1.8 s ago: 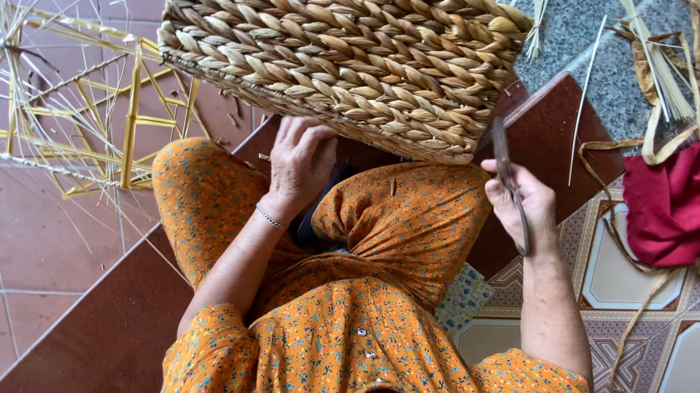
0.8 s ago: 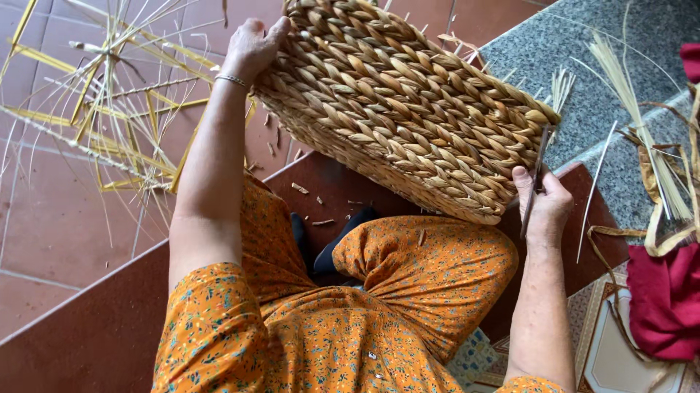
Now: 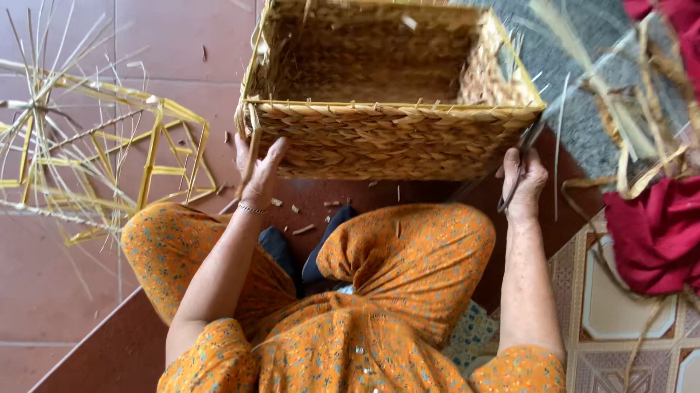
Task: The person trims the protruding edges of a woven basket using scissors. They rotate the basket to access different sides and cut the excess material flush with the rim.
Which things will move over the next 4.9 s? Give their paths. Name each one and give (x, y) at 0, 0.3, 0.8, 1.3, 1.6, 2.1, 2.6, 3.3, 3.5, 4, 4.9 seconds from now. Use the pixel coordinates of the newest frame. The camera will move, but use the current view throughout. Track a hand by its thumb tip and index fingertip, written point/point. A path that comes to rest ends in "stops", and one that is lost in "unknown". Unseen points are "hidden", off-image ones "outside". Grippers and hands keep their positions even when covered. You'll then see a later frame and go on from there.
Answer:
woven rectangular basket: (385, 93) (380, 115) (367, 128) (366, 124) (358, 123) (375, 124) (366, 120) (362, 117) (362, 118) (367, 126) (358, 124)
dark metal scissors: (518, 166) (531, 169) (520, 178) (519, 196) (507, 214) (514, 226) stops
left hand: (281, 141)/(251, 121) (255, 155)/(244, 143) (228, 161)/(223, 168) (218, 146)/(211, 147) (174, 134)/(181, 136) (363, 202)/(360, 199) (478, 115)/(508, 89) (434, 140)/(466, 108) (428, 130)/(464, 103) (401, 132)/(416, 99) (386, 140)/(413, 114)
right hand: (511, 146)/(508, 150) (519, 152)/(511, 159) (499, 168)/(501, 162) (498, 194)/(525, 183) (490, 224)/(512, 210) (506, 152)/(531, 132) (494, 126)/(505, 109) (492, 118)/(489, 106) (491, 121)/(487, 108) (476, 129)/(483, 118) (466, 130)/(449, 112)

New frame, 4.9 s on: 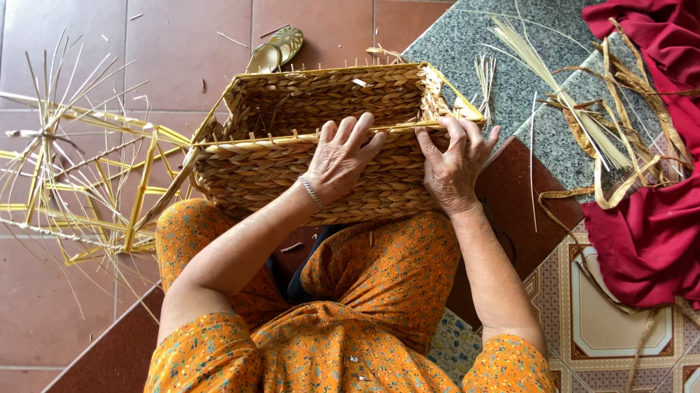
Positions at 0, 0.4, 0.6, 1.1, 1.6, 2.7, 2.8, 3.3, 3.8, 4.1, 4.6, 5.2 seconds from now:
left hand: (359, 156)/(381, 131) (365, 147)/(381, 119) (340, 171)/(358, 150) (313, 158)/(321, 130) (316, 163)/(324, 126) (302, 159)/(310, 129) (300, 163)/(310, 131) (301, 168)/(309, 134) (288, 174)/(300, 143) (284, 171)/(296, 141) (286, 167)/(298, 133) (241, 175)/(239, 142)
right hand: (434, 145)/(414, 128) (432, 130)/(421, 119) (429, 158)/(425, 135) (368, 150)/(366, 128) (371, 145)/(362, 124) (384, 145)/(373, 134) (386, 149)/(373, 136) (331, 157)/(318, 142) (336, 152)/(314, 142) (335, 151)/(315, 144) (334, 150)/(316, 140) (336, 146)/(319, 143)

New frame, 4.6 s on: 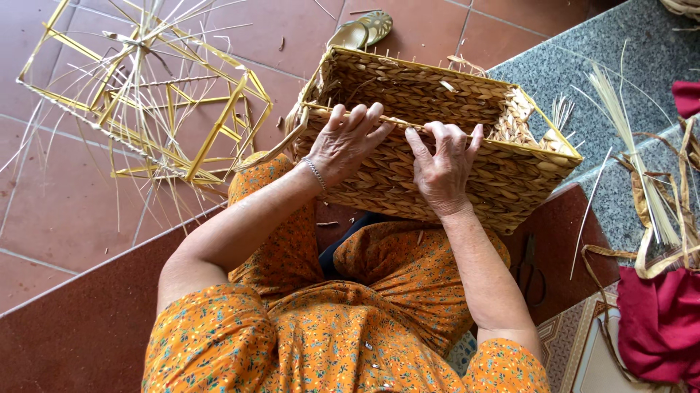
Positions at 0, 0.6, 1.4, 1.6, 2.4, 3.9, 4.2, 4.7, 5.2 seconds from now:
woven rectangular basket: (432, 136) (434, 142) (436, 137) (429, 128) (428, 129) (418, 147) (471, 136) (577, 194) (565, 203)
dark metal scissors: (528, 270) (528, 270) (528, 270) (528, 270) (528, 270) (528, 270) (528, 270) (528, 270) (529, 288)
left hand: (363, 146)/(389, 117) (325, 141)/(340, 109) (341, 146)/(360, 118) (338, 145)/(354, 113) (337, 153)/(348, 122) (310, 153)/(308, 113) (344, 141)/(340, 91) (449, 178)/(461, 126) (471, 156)/(470, 127)
right hand: (419, 144)/(407, 130) (421, 140)/(409, 133) (398, 140)/(382, 128) (397, 140)/(384, 121) (393, 143)/(377, 130) (559, 169)/(561, 157) (659, 233)/(630, 197) outside/(699, 299) (518, 284)/(548, 285)

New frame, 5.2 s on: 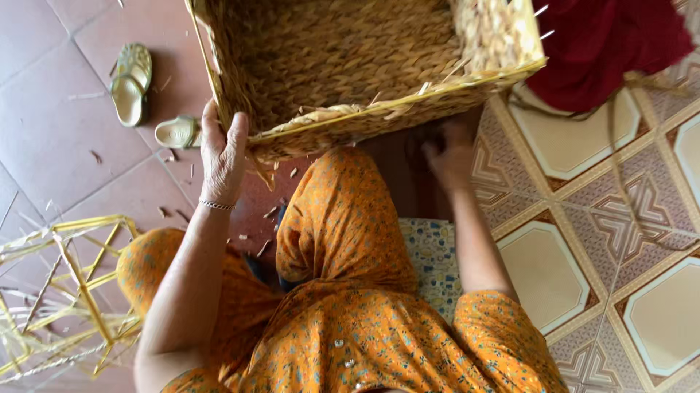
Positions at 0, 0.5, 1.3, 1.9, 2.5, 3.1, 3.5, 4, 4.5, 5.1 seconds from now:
woven rectangular basket: (361, 63) (369, 50) (438, 114) (429, 99) (428, 105) (428, 99) (431, 101) (442, 100) stops
dark metal scissors: (429, 144) (434, 189) (619, 183) (579, 188) (561, 168) (559, 178) (594, 127) (553, 116) (542, 124) (540, 119)
left hand: (243, 117)/(224, 92) (296, 130)/(243, 86) (437, 268)/(447, 227) (478, 175)/(463, 174) (490, 154)/(487, 159) (461, 151)/(467, 150) (519, 104)/(522, 99) (516, 115)/(519, 112) (517, 100)/(521, 95) (516, 125)/(512, 124)
right hand: (427, 145)/(446, 123) (434, 191)/(451, 181) (664, 191)/(590, 156) (551, 208)/(578, 164) (548, 206)/(558, 151) (539, 198)/(583, 170) (575, 166)/(597, 119) (557, 159)/(590, 129) (566, 129)/(581, 128) (568, 139)/(580, 123)

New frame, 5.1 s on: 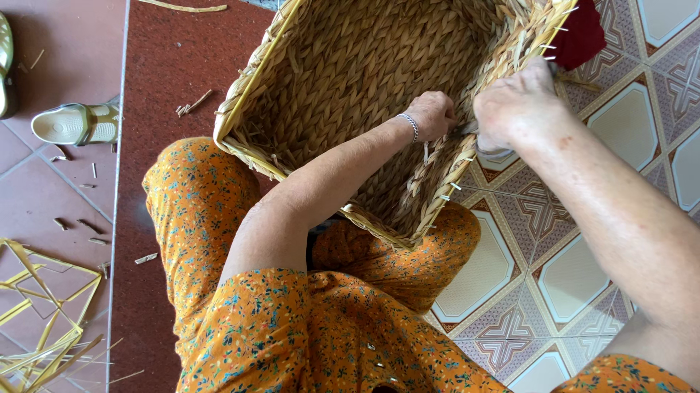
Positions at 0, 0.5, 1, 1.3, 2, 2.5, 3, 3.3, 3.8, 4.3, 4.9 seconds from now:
woven rectangular basket: (385, 96) (387, 97) (382, 102) (383, 103) (386, 103) (375, 112) (382, 114) (382, 115) (376, 117) stops
dark metal scissors: (483, 131) (468, 147) (474, 158) (453, 157) (443, 175) (494, 196) (451, 208) (457, 207) (445, 205) (440, 208) (431, 207)
left hand: (458, 123)/(454, 120) (453, 119)/(453, 114) (429, 147)/(436, 144) (418, 147)/(420, 121) (419, 144)/(413, 124) (424, 186)/(422, 183) (413, 184)/(415, 185) (413, 185)/(415, 185) (395, 179)/(400, 174) (391, 195)/(393, 198) (402, 195)/(398, 206)
right hand: (506, 146)/(517, 131) (484, 151)/(492, 130) (471, 194)/(482, 148) (471, 167)/(491, 157) (452, 166)/(456, 162) (494, 241)/(500, 181) (467, 224)/(483, 212) (469, 219)/(478, 194) (463, 226)/(477, 203) (454, 211)/(454, 192) (449, 212)/(461, 217)

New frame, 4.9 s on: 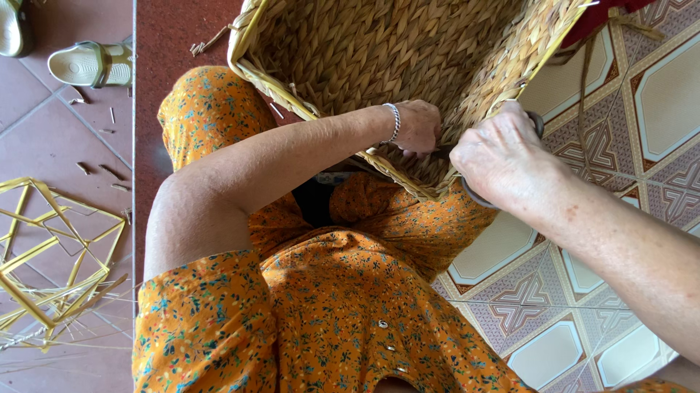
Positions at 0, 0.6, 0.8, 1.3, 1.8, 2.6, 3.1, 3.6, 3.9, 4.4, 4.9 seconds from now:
woven rectangular basket: (405, 57) (406, 55) (403, 54) (414, 55) (409, 51) (413, 50) (410, 45) (422, 41) (426, 40) (442, 52) (463, 77)
dark metal scissors: (459, 155) (464, 154) (529, 99) (486, 121) (482, 121) (473, 125) (544, 43) (542, 143) (490, 151) (565, 84) (572, 114)
left hand: (426, 146)/(421, 158) (416, 144)/(410, 143) (386, 109)/(392, 86) (364, 178)/(385, 144) (363, 186)/(386, 150) (363, 187)/(387, 150) (358, 183)/(385, 147) (303, 121)/(326, 101) (232, 11)/outside (299, 123)/(300, 100) (349, 176)/(331, 134)
right hand: (479, 161)/(492, 167) (481, 163)/(491, 160) (513, 158)/(549, 101) (499, 144)/(516, 134) (506, 133)/(526, 121) (491, 141)/(513, 128) (537, 86)/(563, 32) (527, 147)/(529, 137) (485, 145)/(486, 134) (559, 82)/(552, 73) (545, 120)/(566, 111)

